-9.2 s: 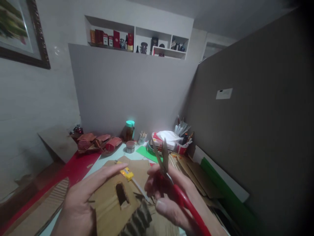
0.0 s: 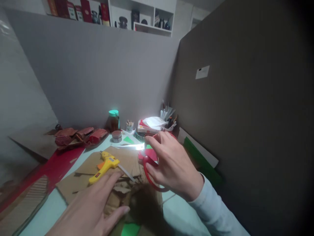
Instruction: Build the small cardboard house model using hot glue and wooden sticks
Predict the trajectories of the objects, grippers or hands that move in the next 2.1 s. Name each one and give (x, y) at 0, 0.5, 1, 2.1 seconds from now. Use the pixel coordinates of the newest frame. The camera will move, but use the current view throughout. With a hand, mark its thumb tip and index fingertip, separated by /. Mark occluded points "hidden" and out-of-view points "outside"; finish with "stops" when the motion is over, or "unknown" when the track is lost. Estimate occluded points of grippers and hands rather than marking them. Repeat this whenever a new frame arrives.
red-handled scissors: (146, 148) (138, 153) (124, 167) (155, 129)
left hand: (124, 200)/(123, 173) (108, 169)/(107, 161) unknown
right hand: (149, 157)/(146, 150) (143, 160)/(138, 151) (136, 169)/(125, 152) (157, 142)/(155, 125)

